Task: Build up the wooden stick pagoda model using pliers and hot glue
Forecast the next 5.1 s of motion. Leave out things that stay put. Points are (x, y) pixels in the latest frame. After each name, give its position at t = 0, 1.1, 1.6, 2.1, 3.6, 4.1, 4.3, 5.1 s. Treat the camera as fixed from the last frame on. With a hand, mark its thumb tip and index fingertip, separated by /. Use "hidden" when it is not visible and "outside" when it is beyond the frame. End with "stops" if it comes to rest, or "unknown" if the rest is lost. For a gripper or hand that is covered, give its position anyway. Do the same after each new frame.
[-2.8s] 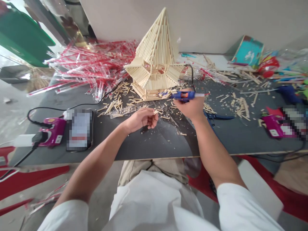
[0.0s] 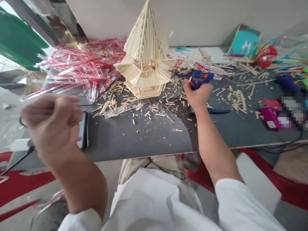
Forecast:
blue hot glue gun: (199, 78) (196, 78) (190, 79) (192, 79) (160, 94) stops
left hand: (75, 98)/(81, 99) (75, 74)/(87, 76) (137, 88)/(139, 97) (143, 90)/(142, 94) (128, 88)/(126, 89) (130, 89)/(129, 90) stops
right hand: (185, 82)/(190, 90) (185, 81)/(190, 90) (183, 81)/(189, 91) (183, 81)/(188, 91) (163, 99)/(163, 95) (163, 99)/(162, 95) (163, 100)/(163, 99) (164, 100)/(166, 101)

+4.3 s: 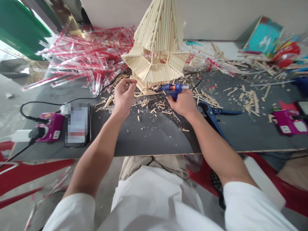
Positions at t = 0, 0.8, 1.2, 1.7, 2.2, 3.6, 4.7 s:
blue hot glue gun: (172, 89) (174, 89) (174, 89) (200, 86) (198, 88) stops
short wooden stick piece: hidden hidden hidden (133, 88) (146, 98) (160, 95) (153, 99)
left hand: (137, 83)/(135, 84) (136, 85)/(135, 84) (139, 84)/(137, 85) (132, 96)/(133, 87) (150, 102)/(151, 97) (157, 108)/(160, 98) (148, 89)/(147, 97)
right hand: (170, 96)/(170, 96) (171, 97)/(173, 98) (172, 98)/(173, 99) (190, 95)/(199, 97) (202, 77)/(202, 79) (164, 95)/(169, 101) (154, 102)/(157, 103)

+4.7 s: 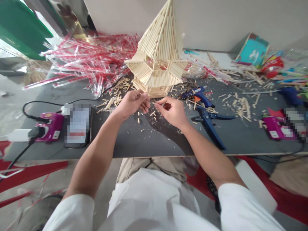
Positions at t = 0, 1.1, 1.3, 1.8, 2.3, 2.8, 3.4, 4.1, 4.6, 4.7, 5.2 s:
short wooden stick piece: (154, 103) (146, 95) (146, 95) (147, 93) (147, 93) (147, 94) (147, 94) (148, 95) (148, 95) (147, 95) hidden
left hand: (150, 93)/(148, 100) (141, 92)/(143, 96) (141, 92)/(143, 95) (142, 92)/(145, 92) (144, 93)/(147, 91) (144, 93)/(147, 92) (144, 93)/(147, 93) (144, 94)/(148, 93) (144, 94)/(147, 93) (142, 93)/(144, 90) (150, 97)/(153, 96)
right hand: (155, 105)/(157, 106) (149, 96)/(149, 98) (149, 96)/(149, 97) (151, 94)/(149, 94) (151, 94)/(147, 94) (151, 95)/(149, 94) (151, 96)/(150, 95) (152, 96)/(149, 96) (152, 96)/(149, 95) (154, 97)/(152, 97) (194, 99)/(202, 97)

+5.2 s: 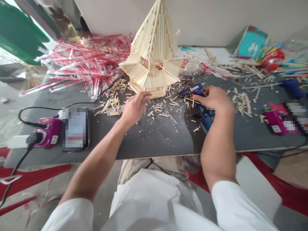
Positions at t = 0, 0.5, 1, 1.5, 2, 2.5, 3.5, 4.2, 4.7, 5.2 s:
blue hot glue gun: (195, 90) (202, 80) (207, 75) (200, 81) (193, 84) (193, 86) (188, 96) (187, 96) (191, 93) (192, 92)
left hand: (146, 97)/(150, 96) (153, 105)/(152, 103) (159, 107)/(155, 100) (157, 100)/(161, 101) (160, 104)/(161, 106) (162, 110)/(158, 113) stops
right hand: (192, 97)/(200, 95) (194, 89)/(204, 82) (198, 84)/(206, 76) (195, 91)/(199, 86) (189, 93)/(191, 89) (189, 93)/(190, 88) (187, 96)/(183, 95) (187, 96)/(182, 95) (187, 97)/(187, 95) (187, 98)/(186, 93)

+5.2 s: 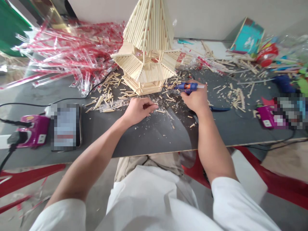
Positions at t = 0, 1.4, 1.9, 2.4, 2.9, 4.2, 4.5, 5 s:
short wooden stick piece: hidden hidden hidden hidden (155, 102) (154, 101) (154, 101) (163, 90)
left hand: (158, 106)/(153, 111) (157, 106)/(154, 110) (157, 106)/(155, 108) (155, 103)/(155, 103) (155, 101)/(154, 100) (156, 103)/(152, 97) (155, 102)/(153, 98) (154, 99)/(153, 99)
right hand: (183, 93)/(182, 88) (185, 94)/(185, 87) (186, 93)/(185, 89) (183, 92)/(189, 88) (177, 89)/(178, 88) (154, 105)/(153, 103) (154, 104)/(152, 103) (163, 93)/(161, 89)

